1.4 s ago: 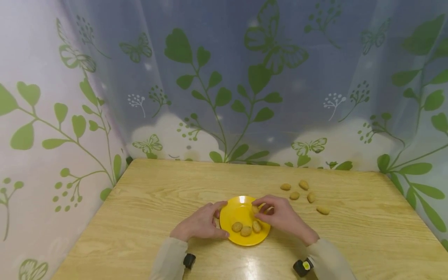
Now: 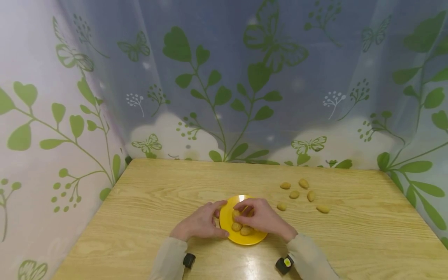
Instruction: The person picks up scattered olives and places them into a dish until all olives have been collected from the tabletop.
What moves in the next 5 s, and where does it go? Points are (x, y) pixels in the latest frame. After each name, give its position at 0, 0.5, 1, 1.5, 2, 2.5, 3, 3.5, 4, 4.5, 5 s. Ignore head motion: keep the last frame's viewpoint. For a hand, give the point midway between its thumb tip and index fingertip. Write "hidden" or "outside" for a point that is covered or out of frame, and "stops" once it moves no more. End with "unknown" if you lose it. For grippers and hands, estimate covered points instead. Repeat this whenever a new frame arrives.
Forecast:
right hand: (234, 211) (233, 213) (235, 211) (244, 207) (254, 203) (267, 201) (278, 201) (281, 202) (280, 202) stops

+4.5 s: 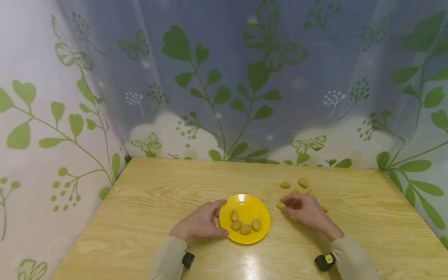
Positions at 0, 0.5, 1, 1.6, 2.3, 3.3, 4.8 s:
small yellow-green olive: (281, 205) (281, 207) (282, 207) (281, 207) (270, 209) (251, 211) (244, 220)
right hand: (279, 203) (279, 204) (280, 205) (279, 205) (267, 207) (249, 209) (244, 215)

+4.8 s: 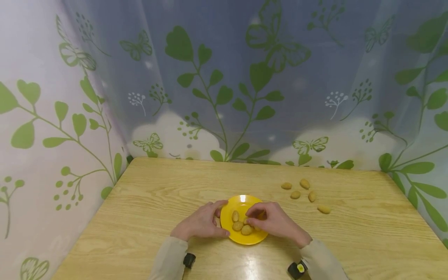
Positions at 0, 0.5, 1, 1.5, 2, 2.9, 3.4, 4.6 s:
right hand: (245, 215) (249, 212) (255, 210) (266, 210) (277, 209) (297, 207) (306, 204) (317, 203)

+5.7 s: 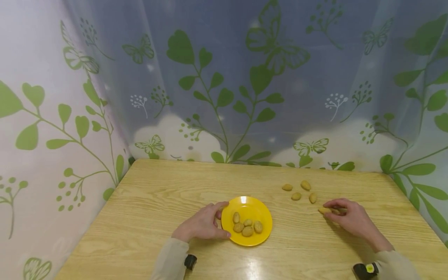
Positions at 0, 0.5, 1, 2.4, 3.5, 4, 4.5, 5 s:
elongated yellow-green olive: (325, 210) (325, 210) (321, 209) (292, 212) (269, 213) (260, 213) (251, 214) (244, 214)
right hand: (318, 207) (318, 207) (315, 206) (287, 209) (267, 210) (258, 211) (249, 211) (243, 212)

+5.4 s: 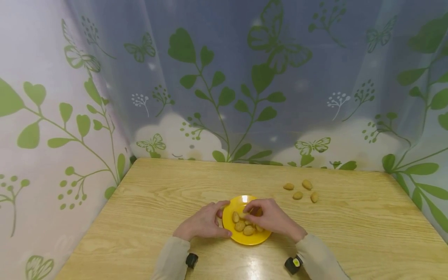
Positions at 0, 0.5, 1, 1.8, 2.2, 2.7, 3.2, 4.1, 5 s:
right hand: (243, 212) (244, 212) (249, 209) (264, 205) (274, 203) (289, 200) (297, 196) (307, 193) (309, 192)

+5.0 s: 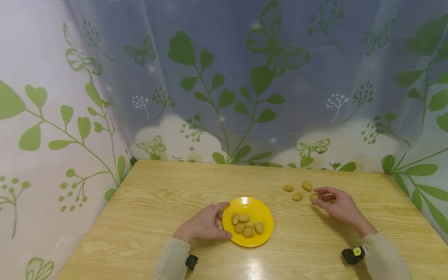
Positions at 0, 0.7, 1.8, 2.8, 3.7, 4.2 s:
yellow-green olive: (314, 198) (314, 198) (317, 200) (309, 203) (291, 205) (277, 207)
right hand: (309, 193) (307, 194) (311, 194) (304, 199) (286, 202) (273, 204)

